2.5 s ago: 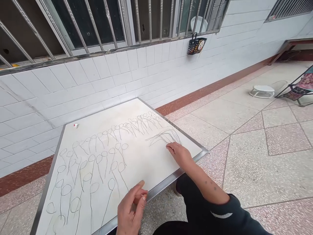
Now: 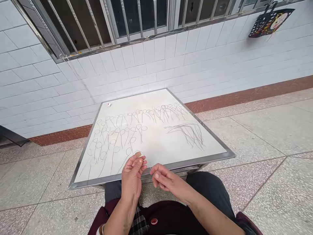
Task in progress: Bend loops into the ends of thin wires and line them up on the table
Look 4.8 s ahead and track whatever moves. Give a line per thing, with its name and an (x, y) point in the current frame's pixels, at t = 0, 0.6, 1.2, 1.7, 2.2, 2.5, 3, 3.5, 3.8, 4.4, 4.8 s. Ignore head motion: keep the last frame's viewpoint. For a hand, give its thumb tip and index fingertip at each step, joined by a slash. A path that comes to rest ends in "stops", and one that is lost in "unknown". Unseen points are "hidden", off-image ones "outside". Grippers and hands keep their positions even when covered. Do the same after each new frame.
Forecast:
thin metal wire: (148, 167) (132, 156) (144, 166) (150, 174) (160, 174) (154, 180) (155, 186) (154, 202) (152, 218) (143, 203) (149, 194)
left hand: (142, 159)/(139, 154) (130, 158)/(129, 150) (139, 168)/(137, 155) (144, 182)/(146, 165) (132, 190)/(137, 172) (141, 185)/(146, 170) (151, 200)/(152, 179) (150, 223)/(153, 191) outside/(152, 203) (132, 207)/(136, 182) (144, 197)/(147, 176)
right hand: (154, 173)/(152, 175) (134, 157)/(133, 157) (146, 162)/(141, 160) (156, 170)/(152, 172) (165, 172)/(159, 174) (160, 179)/(154, 178) (162, 184)/(155, 184) (161, 198)/(156, 204) (159, 209)/(154, 216) (152, 199)/(146, 201) (152, 197)/(149, 192)

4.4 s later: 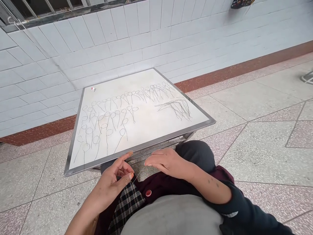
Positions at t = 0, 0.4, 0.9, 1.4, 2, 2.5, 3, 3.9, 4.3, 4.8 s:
thin metal wire: (143, 168) (148, 161) (150, 160) (147, 158) (149, 156) (149, 156) (149, 155) (148, 151) stops
left hand: (134, 174)/(134, 153) (143, 163)/(144, 146) (146, 161)/(147, 144) (142, 159)/(144, 144) (144, 158)/(147, 144) (144, 158)/(146, 144) (143, 155)/(140, 141) (140, 147)/(137, 135) (144, 148)/(141, 135) (146, 149)/(143, 136)
right hand: (150, 164)/(145, 167) (151, 163)/(147, 160) (152, 162)/(149, 161) (150, 160)/(148, 155) (153, 157)/(150, 158) (152, 156)/(149, 157) (151, 154)/(147, 154) (151, 151)/(148, 152) (151, 155)/(146, 154) (153, 153)/(148, 155)

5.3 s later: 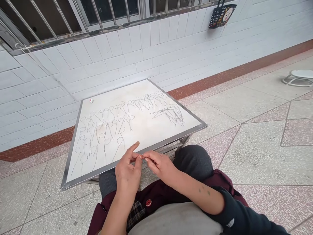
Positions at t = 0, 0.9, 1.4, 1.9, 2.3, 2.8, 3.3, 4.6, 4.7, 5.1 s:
thin metal wire: (144, 157) (140, 154) (145, 147) (143, 135) (164, 113) hidden hidden hidden hidden hidden
thin metal wire: hidden hidden hidden hidden hidden (169, 111) (154, 124) (132, 138) (133, 150) (131, 161)
left hand: (140, 155)/(138, 144) (123, 153)/(118, 143) (119, 154)/(113, 142) (122, 147)/(119, 138) (144, 167)/(145, 163) (143, 166)/(143, 164) (145, 168)/(145, 166) (139, 167)/(141, 162) (130, 162)/(130, 154) (119, 159)/(119, 152)
right hand: (147, 160)/(143, 160) (152, 159)/(148, 160) (159, 152)/(155, 153) (155, 150)/(154, 151) (166, 124)/(165, 126) (170, 118)/(170, 117) (156, 129)/(154, 129) (138, 143)/(139, 143) (140, 153)/(141, 151) (139, 168)/(139, 169)

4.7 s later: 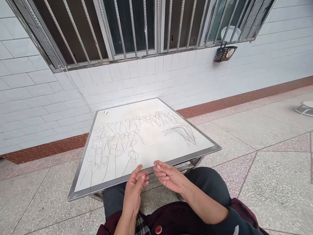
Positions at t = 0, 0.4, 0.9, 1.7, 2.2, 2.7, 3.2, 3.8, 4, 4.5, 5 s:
thin metal wire: (148, 163) (146, 175) (151, 175) (153, 186) (159, 187) (168, 187) (174, 186) (174, 172) (180, 167) (177, 179) (178, 181)
left hand: (144, 176)/(143, 168) (136, 171)/(134, 164) (146, 176)/(144, 169) (144, 175)/(140, 165) (149, 178)/(145, 166) (152, 179)/(149, 168) (155, 183)/(155, 169) (159, 191)/(157, 175) (156, 188)/(156, 176) (168, 182)/(165, 167) (166, 188)/(164, 171)
right hand: (156, 167)/(156, 166) (155, 184)/(154, 185) (154, 180)/(154, 187) (154, 180)/(151, 176) (158, 173)/(155, 174) (161, 169)/(156, 170) (163, 170)/(160, 171) (170, 170)/(166, 172) (175, 164)/(172, 165) (171, 175)/(165, 176) (174, 179)/(167, 183)

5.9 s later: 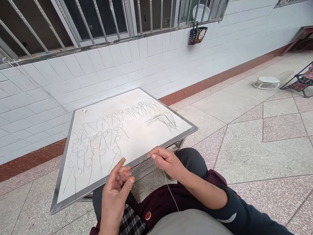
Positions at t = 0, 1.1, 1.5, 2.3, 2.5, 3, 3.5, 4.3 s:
thin metal wire: (163, 171) (157, 186) (159, 186) (149, 178) (149, 178) (148, 177) (149, 174) (140, 183)
left hand: (132, 176)/(123, 161) (131, 176)/(121, 163) (132, 177)/(122, 164) (129, 179)/(120, 165) (130, 183)/(122, 165) (134, 185)/(127, 167) (132, 184)/(127, 167) (139, 189)/(138, 169)
right hand: (152, 156)/(148, 159) (138, 170)/(134, 170) (138, 171)/(134, 173) (141, 174)/(135, 175) (141, 175)/(136, 178) (141, 176)/(137, 181) (142, 171)/(137, 173) (144, 179)/(140, 187)

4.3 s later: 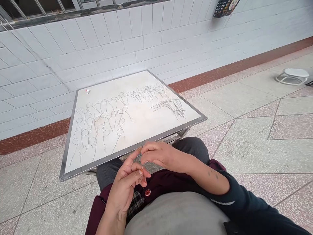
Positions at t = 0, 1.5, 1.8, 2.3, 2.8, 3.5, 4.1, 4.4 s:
thin metal wire: (144, 163) (153, 169) (152, 170) (153, 168) (140, 158) (136, 160) stops
left hand: (144, 168)/(142, 150) (136, 158)/(130, 141) (134, 157)/(128, 140) (133, 156)/(127, 140) (128, 157)/(124, 141) (123, 156)/(123, 142) stops
right hand: (149, 160)/(144, 167) (142, 155)/(139, 157) (142, 155)/(138, 156) (140, 159)/(139, 153) (141, 160)/(136, 160) (141, 164)/(136, 163) (145, 164)/(136, 162) (147, 164)/(137, 164)

